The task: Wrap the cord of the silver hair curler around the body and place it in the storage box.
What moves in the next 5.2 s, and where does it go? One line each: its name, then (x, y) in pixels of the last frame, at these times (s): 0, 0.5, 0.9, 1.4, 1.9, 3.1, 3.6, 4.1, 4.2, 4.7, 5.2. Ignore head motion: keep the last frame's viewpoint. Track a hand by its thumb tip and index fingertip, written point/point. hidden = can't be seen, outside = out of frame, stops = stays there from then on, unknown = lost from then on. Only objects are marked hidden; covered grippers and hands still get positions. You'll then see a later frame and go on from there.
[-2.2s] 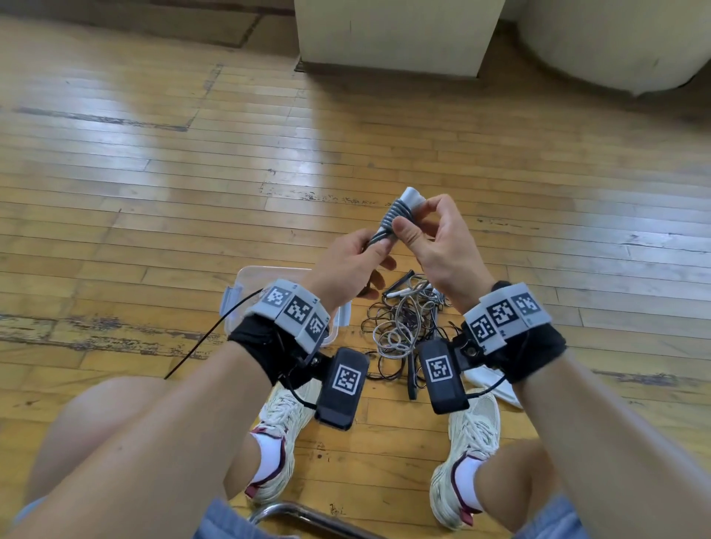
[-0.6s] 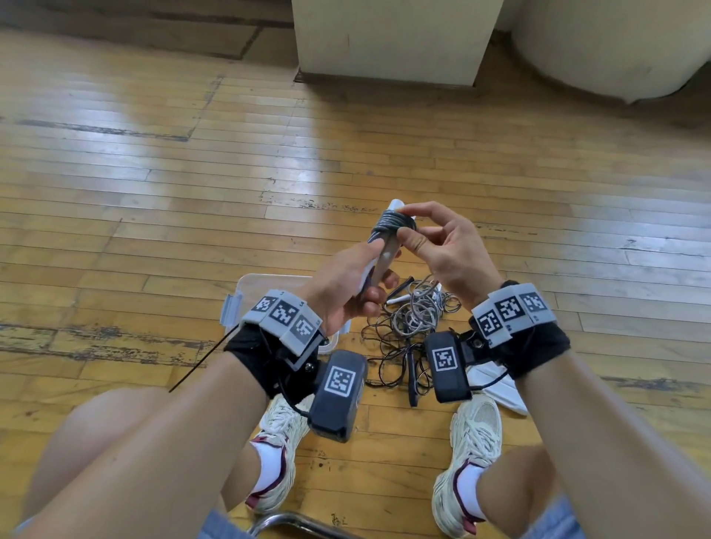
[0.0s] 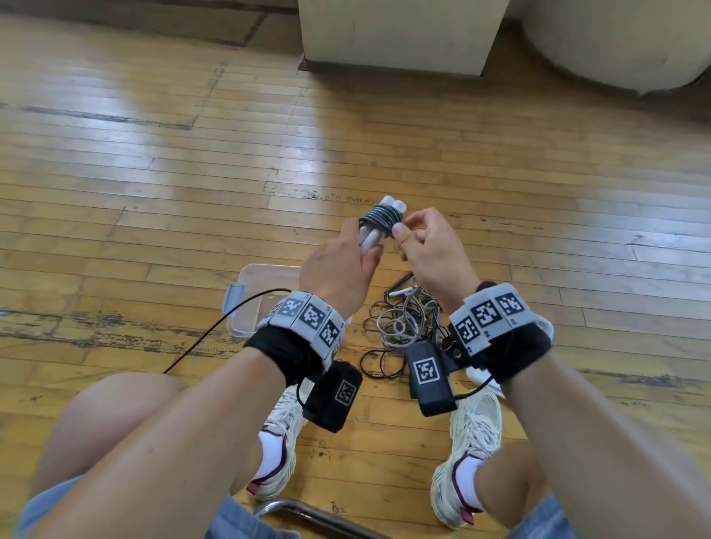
silver hair curler with gray cord: (377, 226) (396, 226) (402, 228) (398, 227) (386, 231) (404, 238) (388, 227) (400, 227) (398, 222) (399, 238) (383, 220)
left hand: (377, 241)/(357, 233) (394, 225)/(407, 249) (391, 236)/(393, 263) (398, 248)/(384, 256) (380, 238)/(364, 235) (391, 267)/(380, 241) (380, 245)/(364, 238) (383, 230)/(400, 248) (379, 226)/(401, 242) (384, 261)/(375, 236) (372, 229)/(358, 238)
right hand: (395, 224)/(397, 228) (402, 225)/(393, 222) (397, 223)/(401, 229) (396, 230)/(400, 233) (396, 233)/(393, 259) (397, 232)/(406, 247) (399, 241)/(391, 252) (396, 222)/(395, 236) (399, 221)/(397, 230) (393, 234)/(395, 250) (395, 236)/(392, 240)

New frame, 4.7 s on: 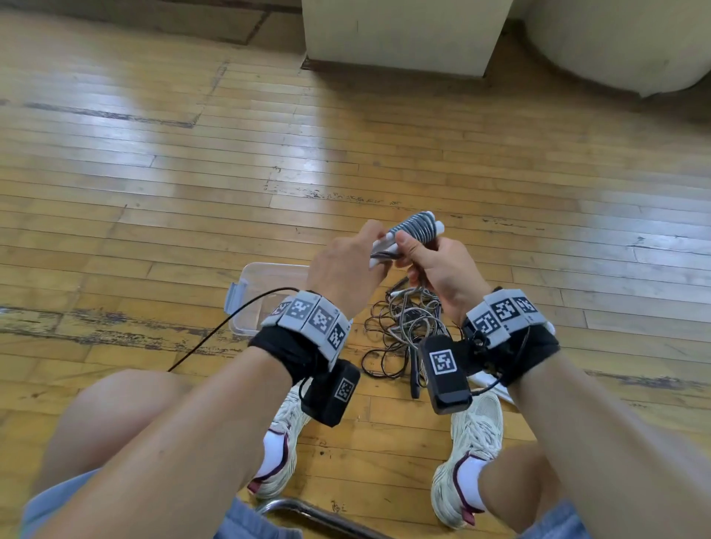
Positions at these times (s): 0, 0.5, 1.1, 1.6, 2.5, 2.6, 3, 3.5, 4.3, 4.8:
silver hair curler with gray cord: (404, 238) (388, 219) (398, 210) (402, 218) (391, 217) (390, 214) (381, 204) (387, 217) (390, 212) (398, 225)
left hand: (389, 260)/(380, 235) (377, 229)/(363, 237) (375, 207)/(385, 241) (398, 244)/(381, 240) (374, 223)/(390, 243) (372, 218)/(387, 239) (363, 209)/(380, 231) (371, 224)/(384, 244) (373, 224)/(378, 223) (384, 235)/(382, 227)
right hand: (398, 233)/(399, 249) (400, 235)/(397, 239) (398, 228)/(386, 232) (404, 231)/(401, 232) (400, 229)/(395, 237) (399, 229)/(397, 237) (403, 228)/(388, 246) (400, 231)/(388, 247) (404, 235)/(392, 258) (407, 233)/(391, 253)

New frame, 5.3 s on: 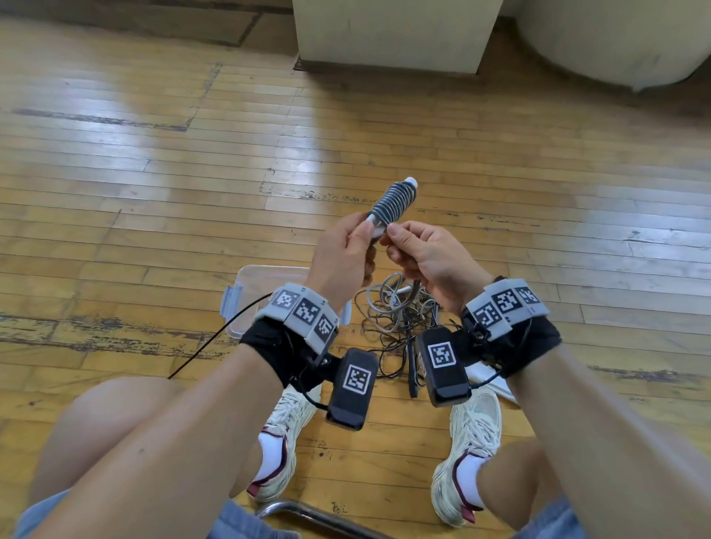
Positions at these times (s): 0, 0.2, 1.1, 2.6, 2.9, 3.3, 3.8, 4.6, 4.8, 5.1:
silver hair curler with gray cord: (389, 210) (391, 206) (402, 214) (385, 215) (394, 218) (396, 232) (394, 225) (407, 230) (395, 255) (396, 285)
left hand: (365, 223)/(381, 224) (365, 221)/(385, 224) (372, 230)/(380, 226) (365, 220)/(388, 249) (372, 221)/(393, 253) (388, 260)/(370, 247) (388, 244)/(385, 245) (385, 250)/(384, 261) (366, 275)/(378, 217) (397, 293)/(392, 268)
right hand: (392, 226)/(384, 241) (390, 220)/(395, 236) (397, 226)/(402, 223) (387, 231)/(400, 237) (392, 227)/(391, 224) (387, 239)/(395, 240) (394, 235)/(400, 231) (389, 244)/(414, 236) (380, 275)/(407, 254) (389, 268)/(394, 271)

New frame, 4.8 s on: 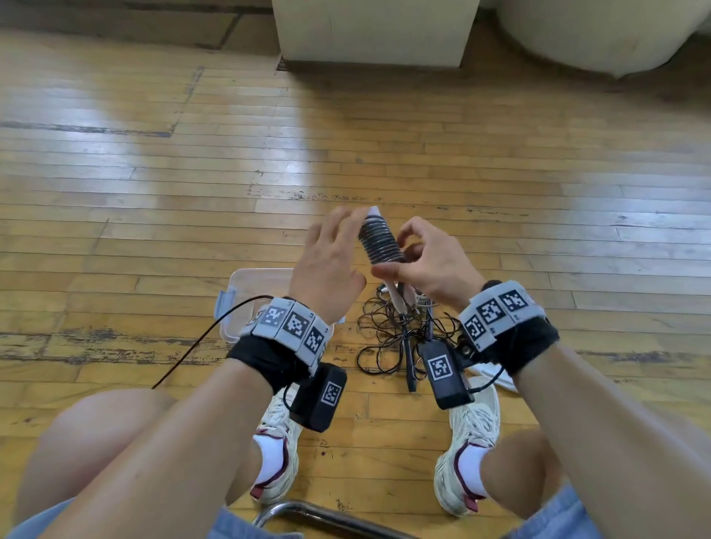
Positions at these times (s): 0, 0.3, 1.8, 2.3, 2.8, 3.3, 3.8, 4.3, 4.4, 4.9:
silver hair curler with gray cord: (384, 251) (386, 281) (381, 230) (384, 241) (386, 233) (387, 246) (380, 242) (370, 257) (373, 250) (370, 248)
left hand: (356, 273)/(365, 214) (388, 289)/(381, 264) (392, 241)/(389, 209) (391, 252)/(395, 213) (396, 249)/(387, 219) (384, 263)/(387, 228) (386, 256)/(380, 233) (377, 270)/(383, 238) (377, 263)/(383, 232) (374, 256)/(373, 228)
right hand: (370, 272)/(396, 250) (378, 265)/(383, 267) (409, 223)/(394, 226) (407, 249)/(398, 262) (401, 232)/(406, 245) (399, 234)/(394, 251) (400, 225)/(396, 248) (382, 248)/(382, 260) (383, 241)/(383, 254) (391, 253)/(381, 261)

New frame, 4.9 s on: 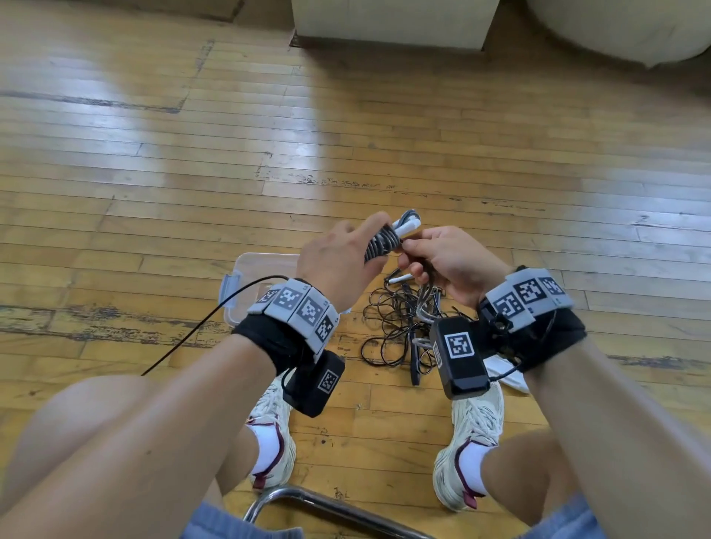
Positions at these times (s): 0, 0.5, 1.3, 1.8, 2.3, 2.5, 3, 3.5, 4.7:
silver hair curler with gray cord: (383, 239) (386, 234) (396, 242) (391, 238) (381, 247) (381, 242) (391, 253) (386, 241) (370, 223)
left hand: (387, 248)/(387, 217) (403, 255)/(385, 218) (393, 269)/(392, 213) (397, 258)/(396, 208) (374, 262)/(376, 218) (383, 267)/(383, 217) (392, 270)/(387, 228) (393, 268)/(384, 256) (378, 237)/(372, 204)
right hand: (405, 245)/(394, 253) (404, 225)/(395, 237) (399, 223)/(394, 252) (405, 222)/(400, 246) (404, 249)/(391, 262) (412, 242)/(397, 256) (405, 244)/(399, 271) (410, 233)/(395, 247) (402, 237)/(389, 254)

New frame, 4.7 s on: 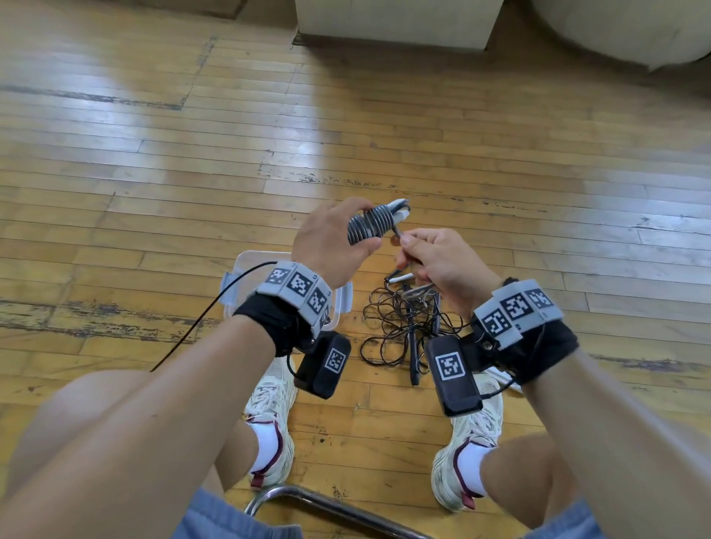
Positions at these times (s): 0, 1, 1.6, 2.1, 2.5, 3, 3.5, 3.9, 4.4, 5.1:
silver hair curler with gray cord: (372, 222) (381, 219) (402, 237) (389, 231) (383, 225) (377, 224) (399, 244) (399, 241) (382, 221) (380, 241)
left hand: (380, 236)/(374, 203) (386, 246)/(385, 193) (403, 254)/(407, 204) (401, 230)/(395, 207) (399, 233)/(391, 200) (386, 235)/(380, 201) (384, 261)/(398, 208) (404, 239)/(399, 227) (390, 221)/(383, 200) (390, 264)/(382, 228)
right hand: (404, 237)/(391, 253) (411, 232)/(398, 243) (419, 217)/(414, 243) (420, 217)/(400, 221) (404, 225)/(388, 234) (403, 240)/(390, 241) (412, 217)/(402, 243) (419, 211)/(402, 236) (405, 239)/(388, 232) (377, 255)/(388, 254)

